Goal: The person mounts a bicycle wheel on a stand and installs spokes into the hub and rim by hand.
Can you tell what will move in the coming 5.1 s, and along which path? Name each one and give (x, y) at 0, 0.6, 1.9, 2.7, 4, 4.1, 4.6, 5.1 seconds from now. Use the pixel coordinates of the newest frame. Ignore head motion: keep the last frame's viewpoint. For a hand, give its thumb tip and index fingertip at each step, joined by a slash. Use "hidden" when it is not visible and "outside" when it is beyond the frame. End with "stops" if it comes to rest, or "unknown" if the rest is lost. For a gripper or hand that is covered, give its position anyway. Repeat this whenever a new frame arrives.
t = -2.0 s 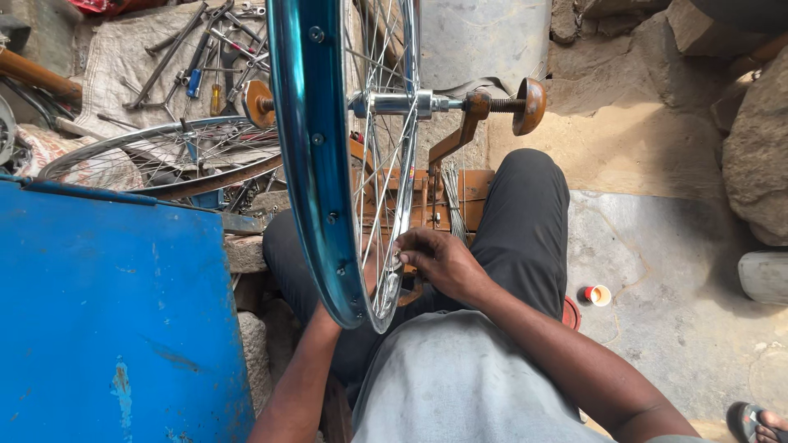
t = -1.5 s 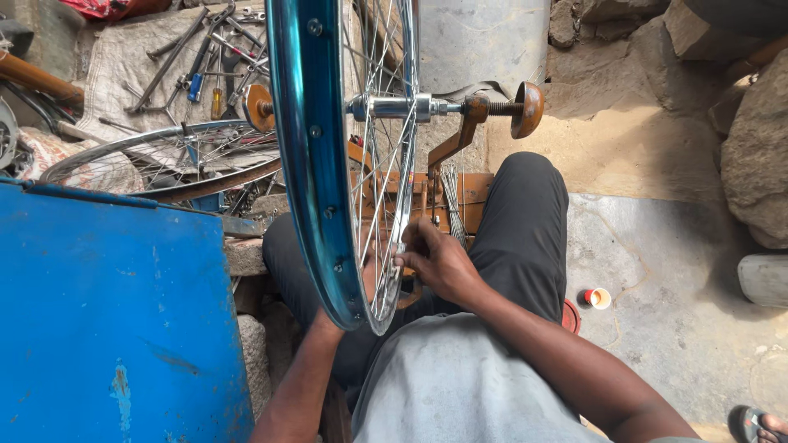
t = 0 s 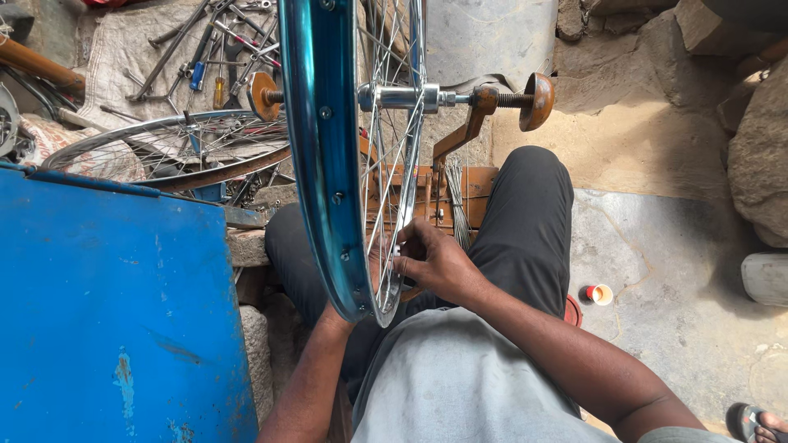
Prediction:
left hand: (380, 240)/(390, 256) (378, 255)/(382, 247) (378, 267)/(377, 257) (390, 253)/(387, 250) (382, 245)/(387, 250) (363, 237)/(382, 243) (380, 255)/(380, 247) (364, 265)/(375, 253)
right hand: (393, 261)/(400, 244) (403, 260)/(410, 252) (394, 262)/(398, 256) (409, 265)/(399, 247) (403, 267)/(402, 242) (413, 261)/(406, 241) stops

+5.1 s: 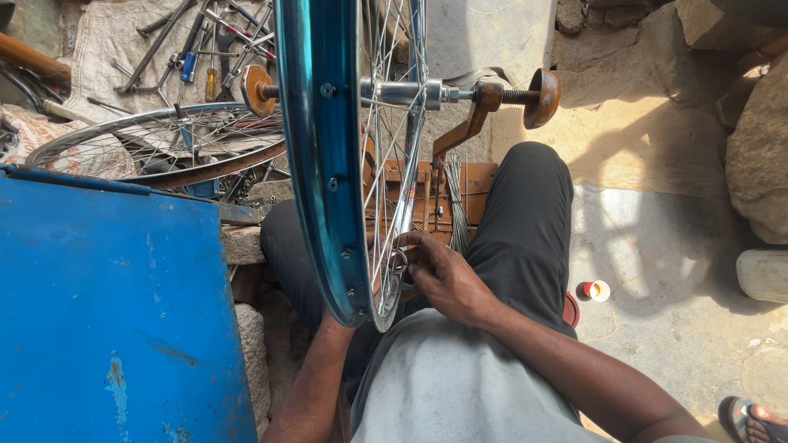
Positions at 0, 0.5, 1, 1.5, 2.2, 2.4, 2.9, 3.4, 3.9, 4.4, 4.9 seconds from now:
small round metal spoke wrench: (399, 260) (399, 259) (400, 258) (397, 260) (397, 260) (396, 260) (399, 256) (402, 255) (397, 259) (418, 255) (400, 263)
left hand: (363, 263)/(374, 250) (374, 265)/(379, 252) (377, 273)/(379, 262) (382, 262)/(380, 245) (381, 261)/(378, 248) (380, 264)/(380, 247) (367, 264)/(373, 247) (384, 270)/(381, 248) (379, 271)/(377, 249) (385, 276)/(381, 247) (390, 261)/(382, 244)
right hand: (411, 264)/(399, 244) (414, 265)/(399, 243) (421, 259)/(405, 241) (418, 259)/(408, 238) (405, 261)/(401, 242) (423, 257)/(407, 240) (397, 249)/(392, 240) (400, 254)/(405, 243) (398, 256)/(393, 250) (426, 252)/(416, 240) (404, 257)/(398, 252)

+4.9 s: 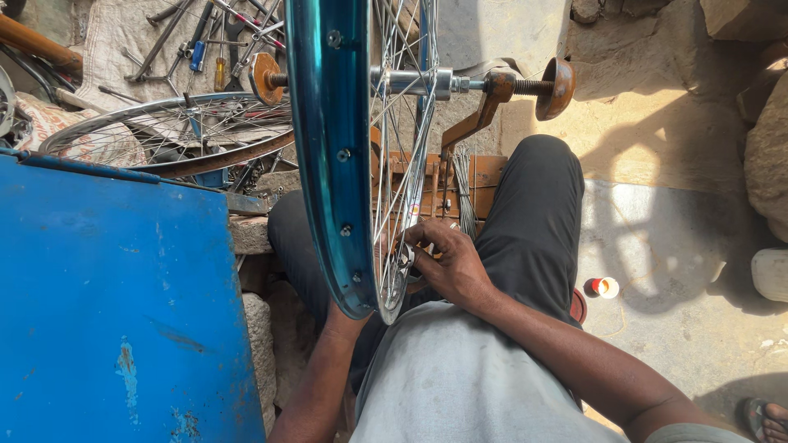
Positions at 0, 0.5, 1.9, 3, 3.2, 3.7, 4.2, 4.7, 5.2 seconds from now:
blue-rimmed bicycle wheel: (367, 130) (364, 130) (363, 129) (365, 132) (361, 131) (358, 130) (352, 138) (362, 132) (360, 131)
left hand: (396, 253)/(389, 236) (394, 239)/(391, 240) (397, 247)/(392, 242) (389, 255)/(389, 240) (389, 257)/(387, 240) (401, 241)/(389, 249) (390, 255)/(385, 240) (385, 264)/(385, 247) (386, 243)/(386, 231)
right hand: (411, 249)/(405, 245) (406, 257)/(405, 235) (410, 269)/(406, 243) (417, 257)/(406, 234) (436, 245)/(418, 226) (424, 259)/(408, 233) (411, 266)/(401, 250) (412, 258)/(406, 249) (409, 250)/(399, 238)

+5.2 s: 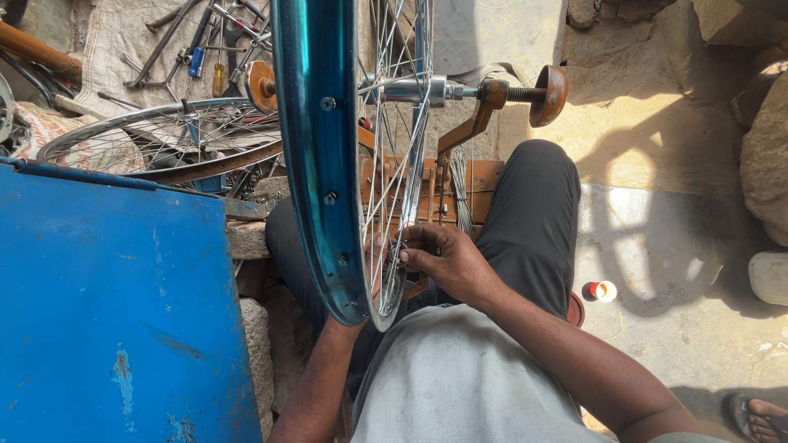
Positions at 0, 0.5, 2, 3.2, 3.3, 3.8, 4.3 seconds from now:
blue-rimmed bicycle wheel: (357, 138) (359, 139) (358, 140) (369, 138) (367, 134) (337, 139) (352, 136)
right hand: (405, 254)/(395, 243) (402, 256)/(398, 255) (419, 258)/(402, 240) (412, 259)/(399, 236) (419, 253)/(404, 230) (416, 259)/(401, 237) (408, 257)/(402, 246)

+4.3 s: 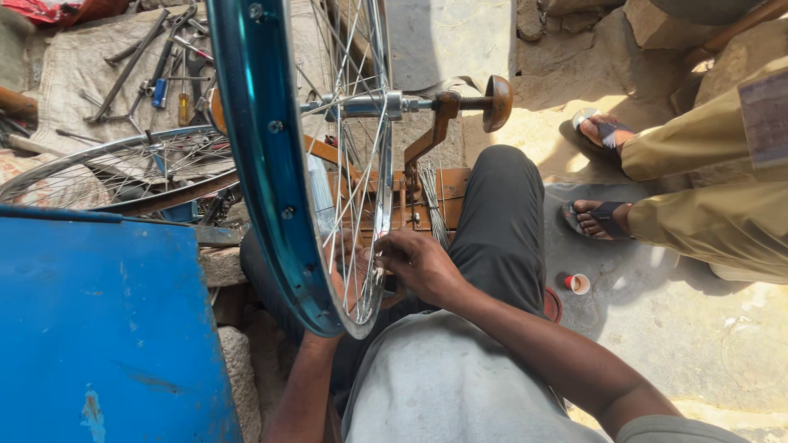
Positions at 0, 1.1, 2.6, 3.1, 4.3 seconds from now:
blue-rimmed bicycle wheel: (313, 151) (323, 152) (336, 154) (341, 152) (347, 151)
left hand: (365, 249)/(348, 240) (362, 255)/(358, 258) (362, 259)/(367, 248) (361, 255)/(372, 249) (365, 263)/(361, 263)

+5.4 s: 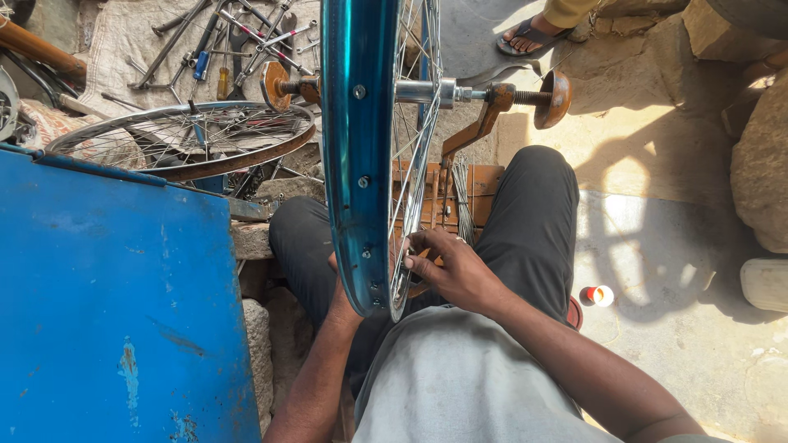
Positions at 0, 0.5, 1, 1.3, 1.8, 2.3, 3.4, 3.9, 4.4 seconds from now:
blue-rimmed bicycle wheel: (385, 138) (383, 135) (381, 139) (384, 135) (377, 137) (376, 137) (376, 138) (374, 136) (367, 137)
right hand: (410, 260)/(410, 243) (416, 256)/(409, 240) (411, 264)/(408, 245) (434, 245)/(420, 221) (429, 245)/(416, 229) (421, 262)/(408, 243) (410, 248)/(407, 244) (421, 257)/(408, 235) (430, 249)/(415, 231)

